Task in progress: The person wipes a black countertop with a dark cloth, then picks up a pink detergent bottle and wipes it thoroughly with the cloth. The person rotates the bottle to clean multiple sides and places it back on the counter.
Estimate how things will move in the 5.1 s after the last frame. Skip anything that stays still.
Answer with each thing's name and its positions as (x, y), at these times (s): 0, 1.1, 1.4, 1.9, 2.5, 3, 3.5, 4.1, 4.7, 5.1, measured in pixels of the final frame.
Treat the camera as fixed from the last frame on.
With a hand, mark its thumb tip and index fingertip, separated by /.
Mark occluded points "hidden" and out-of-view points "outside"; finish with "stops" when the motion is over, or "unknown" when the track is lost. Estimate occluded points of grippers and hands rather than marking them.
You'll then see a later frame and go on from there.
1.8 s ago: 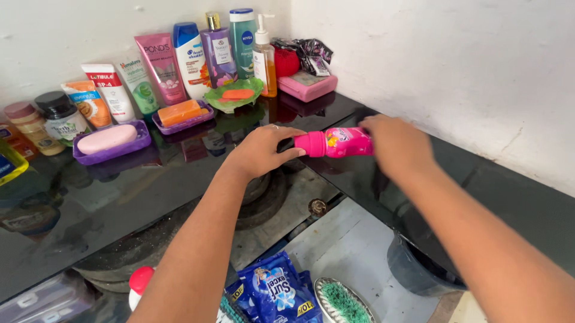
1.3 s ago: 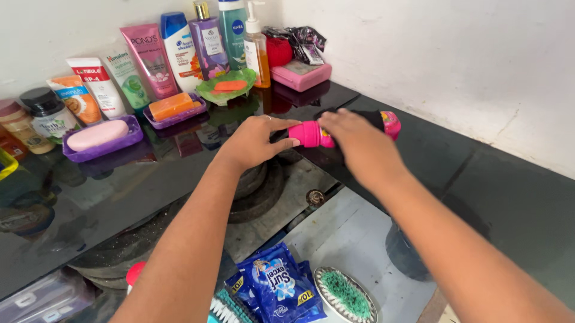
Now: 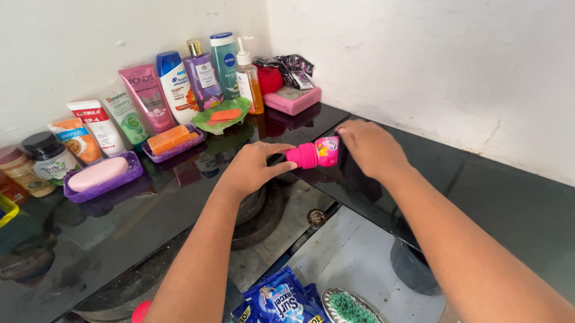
pink detergent bottle: (329, 152) (343, 151) (336, 152) (330, 151) (340, 148) (341, 148) (337, 150) stops
black cloth: (346, 156) (413, 136) (362, 145) (355, 145) (371, 137) (385, 137) (376, 129) (379, 123) (360, 137) (365, 129)
right hand: (341, 130)/(340, 130) (407, 130)/(420, 119) (363, 164)/(357, 137) (356, 174)/(348, 143) (374, 159)/(370, 128) (368, 152)/(379, 122) (380, 151)/(382, 122) (401, 150)/(390, 119) (366, 158)/(358, 132) (362, 154)/(359, 127)

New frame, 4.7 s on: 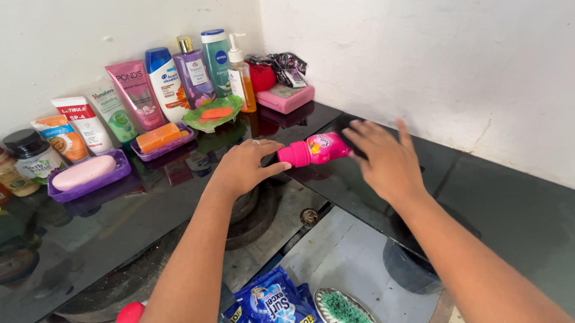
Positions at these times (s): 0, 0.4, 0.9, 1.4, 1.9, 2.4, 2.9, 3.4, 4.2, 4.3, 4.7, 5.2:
pink detergent bottle: (324, 148) (325, 146) (327, 147) (322, 147) (320, 146) (315, 148) (325, 146) (318, 150) (332, 146) (331, 148) (336, 144) (336, 132)
black cloth: (350, 135) (355, 127) (365, 127) (343, 130) (368, 129) (360, 125) (349, 143) (359, 144) (376, 144) (374, 144) (382, 154) (382, 159)
left hand: (287, 168)/(280, 148) (289, 167)/(281, 149) (289, 168)/(282, 149) (288, 167)/(281, 149) (288, 167)/(281, 147) (287, 165)/(281, 145) (286, 167)/(281, 147) (286, 167)/(280, 149) (289, 172)/(284, 147) (290, 178)/(287, 146) (293, 160)/(290, 134) (325, 122)/(284, 113)
right hand: (356, 156)/(348, 130) (352, 152)/(349, 125) (375, 150)/(366, 126) (350, 151)/(339, 127) (331, 142)/(322, 128) (309, 136)/(310, 132) (347, 127)/(350, 124) (316, 135)/(314, 127) (382, 143)/(377, 123) (381, 141)/(377, 121) (390, 137)/(391, 127) (385, 141)/(385, 132)

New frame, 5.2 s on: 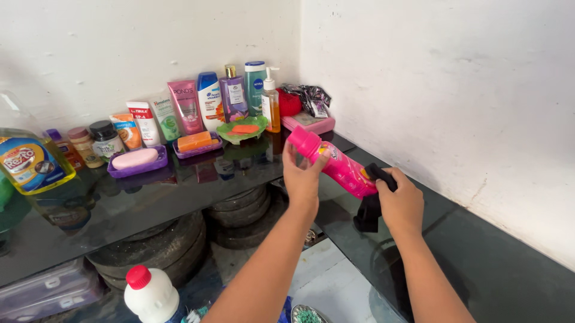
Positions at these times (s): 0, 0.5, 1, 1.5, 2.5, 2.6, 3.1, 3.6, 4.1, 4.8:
pink detergent bottle: (334, 163) (345, 166) (332, 179) (352, 180) (343, 174) (345, 174) (337, 174) (338, 175) (334, 172) (327, 166)
black cloth: (374, 196) (383, 166) (356, 181) (376, 178) (374, 188) (373, 185) (366, 190) (364, 189) (344, 153) (350, 228)
left hand: (324, 153)/(294, 139) (342, 147)/(314, 136) (319, 154)/(325, 155) (345, 168)/(345, 160) (339, 162)/(334, 154) (341, 164)/(336, 155) (332, 161)/(330, 153) (331, 159)/(332, 148) (321, 157)/(328, 148) (324, 147)/(334, 151)
right hand: (378, 180)/(381, 172) (382, 166)/(384, 153) (361, 176)/(361, 174) (381, 165)/(382, 159) (368, 171)/(373, 175) (378, 163)/(380, 164) (364, 182)/(364, 174) (363, 187)/(357, 174) (342, 182)/(337, 152) (340, 206)/(337, 178)

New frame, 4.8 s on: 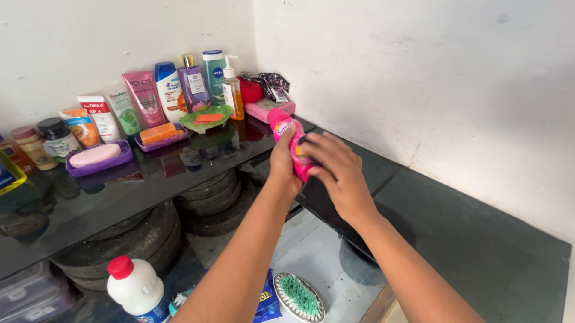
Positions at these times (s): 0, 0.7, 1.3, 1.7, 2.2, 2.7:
pink detergent bottle: (295, 144) (331, 174) (340, 177) (332, 145) (350, 138) (326, 119)
black cloth: (318, 190) (350, 160) (402, 174) (388, 128) (353, 161) (331, 188)
left hand: (290, 127)/(300, 131) (328, 147)/(337, 152) (350, 214)/(351, 157) (350, 142)/(336, 127) (346, 116)/(357, 121) (309, 102)/(328, 114)
right hand: (308, 173)/(303, 150) (364, 116)/(365, 101) (352, 143)/(359, 150) (418, 80)/(388, 89) (362, 137)/(373, 104) (342, 154)/(356, 123)

